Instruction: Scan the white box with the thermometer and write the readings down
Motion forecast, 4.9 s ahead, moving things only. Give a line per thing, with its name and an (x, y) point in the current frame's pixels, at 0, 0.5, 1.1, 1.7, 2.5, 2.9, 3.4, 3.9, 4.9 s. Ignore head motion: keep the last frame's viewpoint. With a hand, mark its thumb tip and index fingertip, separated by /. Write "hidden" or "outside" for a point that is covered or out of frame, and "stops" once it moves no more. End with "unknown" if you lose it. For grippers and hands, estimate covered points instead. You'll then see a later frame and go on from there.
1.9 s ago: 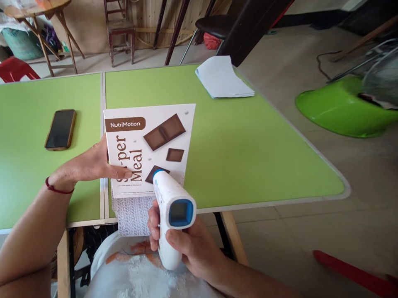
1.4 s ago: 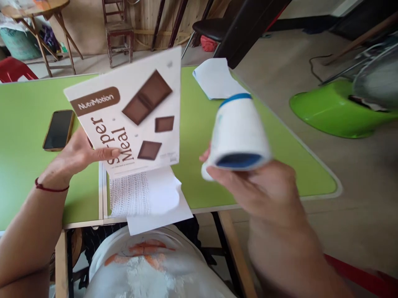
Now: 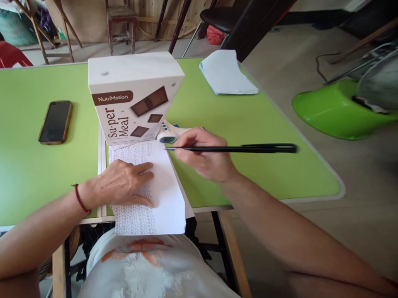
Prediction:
black pen: (233, 149) (192, 160) (189, 160) (191, 160) (191, 160) (192, 159) (193, 158) (194, 158) (167, 172)
left hand: (156, 207)/(146, 178) (149, 205)/(146, 177) (148, 204)/(146, 177) (147, 204)/(146, 177) (147, 203)/(146, 176) (147, 203)/(146, 176) (147, 203)/(146, 176) (145, 202)/(146, 176) (137, 156)/(129, 164)
right hand: (173, 149)/(179, 150) (162, 157)/(165, 161) (159, 158)/(164, 163) (161, 158)/(166, 161) (163, 158)/(167, 162) (164, 157)/(168, 162) (164, 157)/(168, 161) (165, 157)/(169, 161) (175, 152)/(168, 154)

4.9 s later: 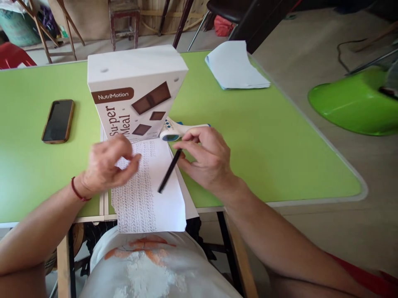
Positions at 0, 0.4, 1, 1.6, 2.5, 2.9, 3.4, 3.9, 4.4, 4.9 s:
white NutriMotion box: (135, 94) (135, 94) (125, 80) (135, 89) (140, 112) (146, 120) (144, 128) stops
white and blue infrared thermometer: (180, 130) (180, 130) (180, 130) (180, 130) (193, 109) (202, 166) (172, 152) (172, 155) stops
black pen: (170, 171) (157, 166) (158, 157) stops
handwritten paper sheets: (149, 186) (149, 186) (150, 182) (146, 176) (145, 181) stops
left hand: (138, 154)/(130, 163) (124, 132)/(107, 106) (122, 126)/(108, 109) (125, 129)/(112, 113) (130, 140)/(119, 125) (131, 156)/(127, 136) (131, 167)/(133, 147) (130, 168)/(134, 148) (130, 167)/(131, 147) (132, 168)/(135, 144)
right hand: (179, 150)/(171, 152) (175, 156)/(165, 157) (168, 193)/(153, 163) (151, 216)/(137, 188) (191, 125)/(189, 115) (190, 184)/(171, 161) (154, 169)/(154, 171) (153, 170)/(157, 174) stops

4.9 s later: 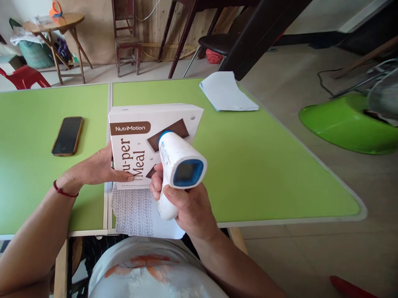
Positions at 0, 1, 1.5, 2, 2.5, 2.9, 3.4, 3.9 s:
white NutriMotion box: (151, 145) (151, 145) (137, 110) (137, 116) (147, 116) (146, 116) (143, 114) (143, 114)
white and blue infrared thermometer: (178, 171) (177, 172) (214, 135) (177, 149) (190, 149) stops
black pen: (162, 171) (162, 171) (162, 171) (162, 171) (190, 153) (224, 163) (199, 197) (203, 201)
left hand: (137, 181)/(140, 158) (135, 181)/(136, 159) (130, 154)/(122, 131) (128, 148)/(115, 130) (136, 177)/(115, 174) (131, 156)/(117, 130) (112, 174)/(99, 172) (112, 183)/(110, 183)
right hand: (158, 186)/(161, 187) (157, 186)/(155, 178) (190, 162)/(189, 148) (181, 155)/(174, 148) (192, 163)/(192, 165) (190, 141)/(176, 148) (170, 191)/(179, 183) (178, 187)/(183, 186)

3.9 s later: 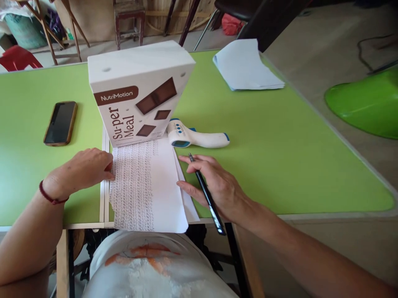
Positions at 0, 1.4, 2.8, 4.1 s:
black pen: (207, 195) (202, 156) (203, 157) (206, 155)
left hand: (108, 175)/(106, 174) (153, 191)/(153, 171) stops
right hand: (179, 179)/(185, 178) (166, 154)/(170, 159) (168, 155)/(172, 158) (171, 154)/(174, 156)

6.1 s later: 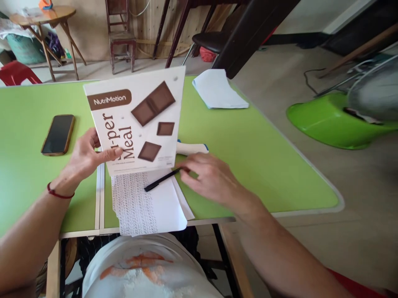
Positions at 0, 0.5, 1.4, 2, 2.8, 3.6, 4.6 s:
white NutriMotion box: (138, 121) (146, 149) (144, 146) (144, 146) (144, 146) (123, 107) (126, 108)
white and blue infrared thermometer: (190, 148) (197, 134) (170, 167) (174, 168) (174, 167) hidden (178, 142)
left hand: (126, 151)/(115, 136) (128, 175)/(128, 154) (130, 174)/(132, 147) (132, 176)/(131, 154) (131, 177)/(129, 150) (117, 149)/(105, 128) (130, 160)/(125, 148)
right hand: (182, 167)/(174, 165) (192, 140)/(199, 130) (157, 179)/(156, 178) (159, 180)/(154, 178) (155, 184)/(157, 181) unknown

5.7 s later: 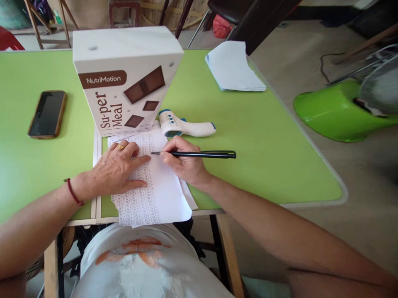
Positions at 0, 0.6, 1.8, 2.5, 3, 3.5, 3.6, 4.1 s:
black pen: (195, 154) (195, 154) (197, 154) (202, 150) (209, 123) (198, 117) (197, 117) (193, 119)
left hand: (146, 184)/(148, 159) (147, 184)/(148, 159) (147, 185)/(148, 159) (148, 183)/(145, 155) (142, 180)/(140, 146) (158, 172)/(154, 147) (163, 167)/(156, 142) (164, 167)/(155, 142)
right hand: (161, 152)/(167, 157) (162, 153)/(167, 157) (163, 152)/(170, 157) (165, 146)/(169, 148) (177, 119)/(171, 116) (165, 126)/(165, 123) (163, 125)/(165, 125) (162, 126)/(164, 130)

